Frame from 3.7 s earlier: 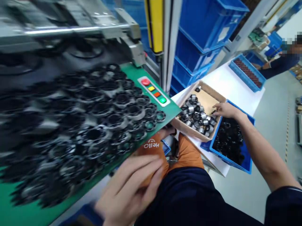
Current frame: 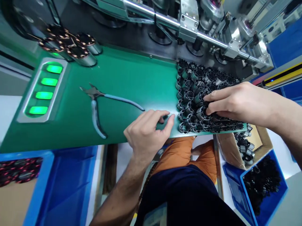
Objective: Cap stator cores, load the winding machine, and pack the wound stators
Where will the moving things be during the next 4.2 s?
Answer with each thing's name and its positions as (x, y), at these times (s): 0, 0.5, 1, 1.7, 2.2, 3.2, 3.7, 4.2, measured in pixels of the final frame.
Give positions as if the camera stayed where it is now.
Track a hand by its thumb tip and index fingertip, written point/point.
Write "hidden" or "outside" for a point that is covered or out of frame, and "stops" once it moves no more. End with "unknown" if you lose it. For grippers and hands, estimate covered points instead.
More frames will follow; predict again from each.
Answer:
bunch of capped stator cores: hidden hidden (245, 144) (244, 141) (249, 140) (246, 140) (258, 143) (287, 124)

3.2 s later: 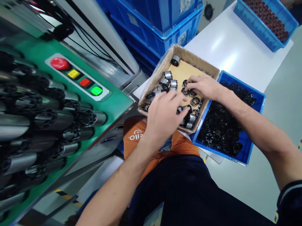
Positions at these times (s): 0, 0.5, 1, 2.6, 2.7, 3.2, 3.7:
bunch of capped stator cores: hidden hidden hidden (198, 102) (197, 101) (190, 109) (195, 98)
left hand: (185, 106)/(184, 103) outside outside (120, 161)/(127, 157) (152, 137)/(161, 134) (184, 106)/(186, 104) (188, 98)/(188, 98)
right hand: (193, 89)/(185, 92) (177, 84)/(188, 85) unknown

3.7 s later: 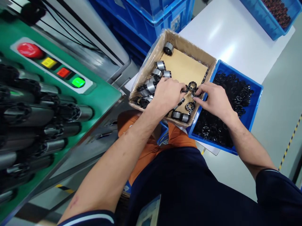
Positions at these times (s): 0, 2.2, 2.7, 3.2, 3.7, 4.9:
bunch of capped stator cores: hidden hidden hidden hidden (170, 96) (187, 86)
left hand: (184, 91)/(184, 91) outside outside outside (126, 147)/(125, 142) (178, 75)/(177, 72)

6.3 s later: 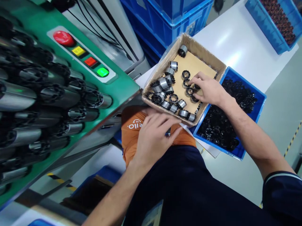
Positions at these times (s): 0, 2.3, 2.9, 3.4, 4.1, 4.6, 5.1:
left hand: (178, 124)/(179, 122) outside outside (108, 157)/(114, 155) (183, 102)/(181, 100) (184, 110)/(183, 108) (182, 111)/(182, 108)

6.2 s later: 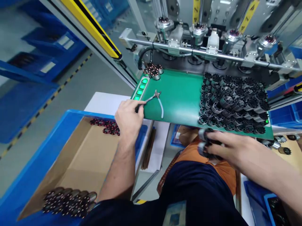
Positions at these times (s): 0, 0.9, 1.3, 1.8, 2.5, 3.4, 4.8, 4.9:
bunch of capped stator cores: (209, 144) (188, 100) (193, 83) (194, 78) hidden hidden hidden hidden
bunch of capped stator cores: hidden hidden hidden hidden (264, 143) (272, 161) (268, 159) (272, 161)
left hand: (144, 105)/(147, 105) (193, 110)/(181, 93) (196, 93)/(186, 78) (195, 88)/(187, 71) (263, 160)/(266, 155) (264, 160)/(267, 153) (238, 182)/(238, 183) (226, 176)/(225, 178)
right hand: (220, 153)/(207, 156) (221, 161)/(211, 158) (237, 179)/(227, 171) (233, 181)/(225, 174) (265, 144)/(268, 139) (275, 167)/(275, 159) (266, 160)/(263, 155) (271, 166)/(268, 161)

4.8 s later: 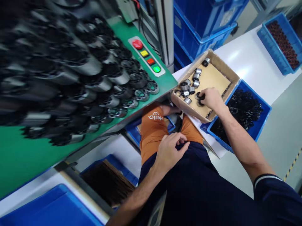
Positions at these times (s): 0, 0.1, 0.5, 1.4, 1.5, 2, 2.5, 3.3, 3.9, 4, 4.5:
bunch of capped stator cores: (201, 99) (202, 99) (169, 104) (35, 123) (26, 113) hidden hidden hidden hidden hidden hidden
bunch of capped stator cores: hidden hidden hidden hidden hidden hidden (188, 89) (196, 88) (196, 93) (196, 93) (199, 93)
capped stator core: hidden hidden hidden hidden hidden hidden hidden (192, 78) (192, 77) (191, 77) (204, 79)
left hand: (184, 142)/(184, 143) (172, 148)/(171, 151) outside (69, 128)/outside (59, 120)/outside unknown

